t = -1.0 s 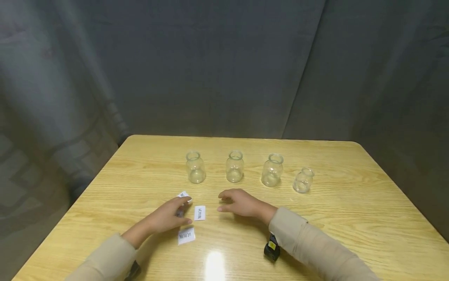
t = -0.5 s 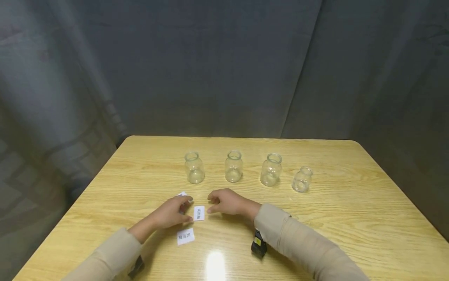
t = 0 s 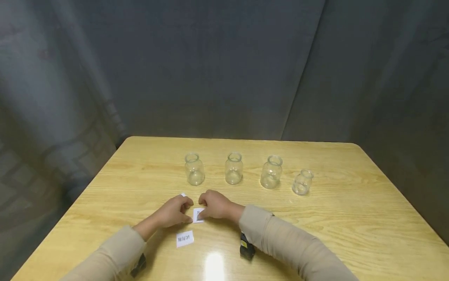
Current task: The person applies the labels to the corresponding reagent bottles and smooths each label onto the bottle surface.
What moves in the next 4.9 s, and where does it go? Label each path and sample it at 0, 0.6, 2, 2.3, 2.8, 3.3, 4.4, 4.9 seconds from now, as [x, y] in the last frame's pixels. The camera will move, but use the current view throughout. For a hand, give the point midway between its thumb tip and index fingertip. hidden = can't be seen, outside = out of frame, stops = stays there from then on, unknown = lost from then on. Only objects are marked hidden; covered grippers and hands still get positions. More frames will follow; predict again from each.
white printed adhesive label: [198, 215] [201, 215] [210, 200] [211, 190] [215, 187] [218, 189] [221, 195] [221, 198]
left hand: [193, 215] [195, 214] [209, 198] [210, 190] [211, 189] [215, 195] [220, 194] [220, 197]
right hand: [200, 214] [205, 211] [216, 196] [217, 193] [221, 190] [224, 189] [226, 195] [224, 198]

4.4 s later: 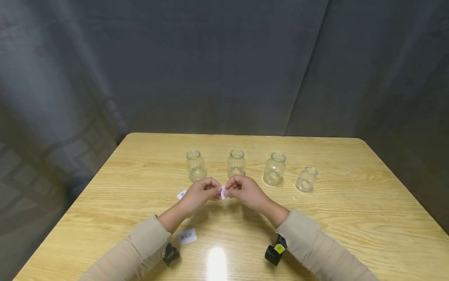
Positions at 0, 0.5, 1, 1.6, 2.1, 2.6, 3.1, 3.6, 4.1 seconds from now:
white printed adhesive label: [223, 193] [224, 196] [224, 200] stops
left hand: [223, 192] [223, 195] [223, 198] [224, 199] [225, 199] [224, 199] [224, 200] [223, 198] [217, 200]
right hand: [228, 193] [227, 197] [227, 200] [227, 201] [226, 201] [226, 200] [228, 200] [232, 197] [231, 202]

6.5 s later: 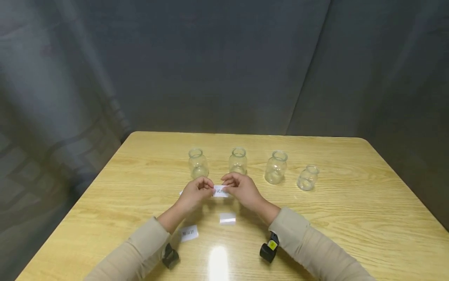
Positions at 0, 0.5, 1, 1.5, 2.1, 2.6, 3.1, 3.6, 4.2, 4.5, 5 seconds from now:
white printed adhesive label: [221, 191] [214, 186] [207, 181] [203, 178] [200, 175] stops
left hand: [216, 191] [208, 187] [203, 183] [198, 179] [195, 176] [195, 175] stops
right hand: [224, 186] [221, 186] [214, 180] [209, 177] [206, 174] [206, 173] [205, 173] [207, 165] stops

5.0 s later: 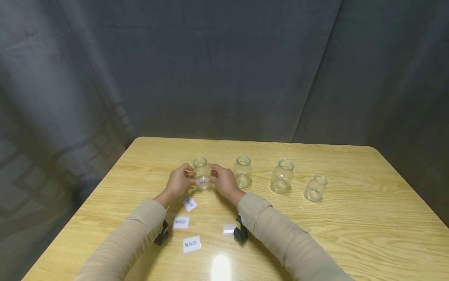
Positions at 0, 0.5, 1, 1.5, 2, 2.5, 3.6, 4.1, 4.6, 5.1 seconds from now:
white printed adhesive label: [190, 204] [190, 204] [190, 204] [190, 204] [190, 204] [190, 203] [191, 205] [195, 205] [202, 201] [211, 192]
left hand: [199, 179] [198, 178] [195, 178] [190, 186] [190, 194] [190, 201] [193, 203] [197, 199] [203, 193] [206, 194]
right hand: [209, 173] [209, 172] [212, 173] [209, 185] [201, 196] [199, 201] [197, 204] [201, 204] [208, 200] [217, 196]

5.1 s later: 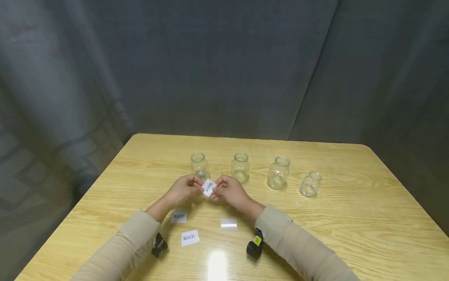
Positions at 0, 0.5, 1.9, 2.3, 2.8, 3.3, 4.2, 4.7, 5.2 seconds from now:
white printed adhesive label: [209, 188] [218, 188] [227, 199] [227, 198] [224, 192] [226, 192] [230, 197] [233, 198] [237, 196]
left hand: [204, 189] [215, 189] [221, 202] [222, 200] [222, 196] [227, 199] [222, 196] [222, 198] [222, 204]
right hand: [215, 191] [223, 185] [231, 195] [231, 194] [232, 194] [229, 198] [233, 199] [237, 199] [242, 194]

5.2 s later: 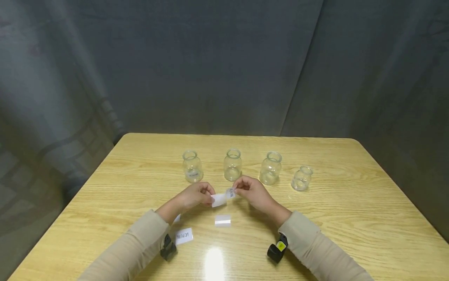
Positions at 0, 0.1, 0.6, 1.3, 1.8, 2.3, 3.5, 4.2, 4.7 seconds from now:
white printed adhesive label: [230, 193] [231, 192] [231, 195] [231, 194] [235, 184] [235, 177] [234, 174] stops
glossy white label backing paper: [218, 200] [218, 200] [219, 210] stops
left hand: [215, 201] [215, 201] [219, 199] [227, 195] [231, 185] [232, 179] [230, 174] [229, 167] [230, 168]
right hand: [236, 191] [236, 191] [234, 192] [234, 189] [243, 184] [244, 177] [241, 173] [241, 165] [241, 167]

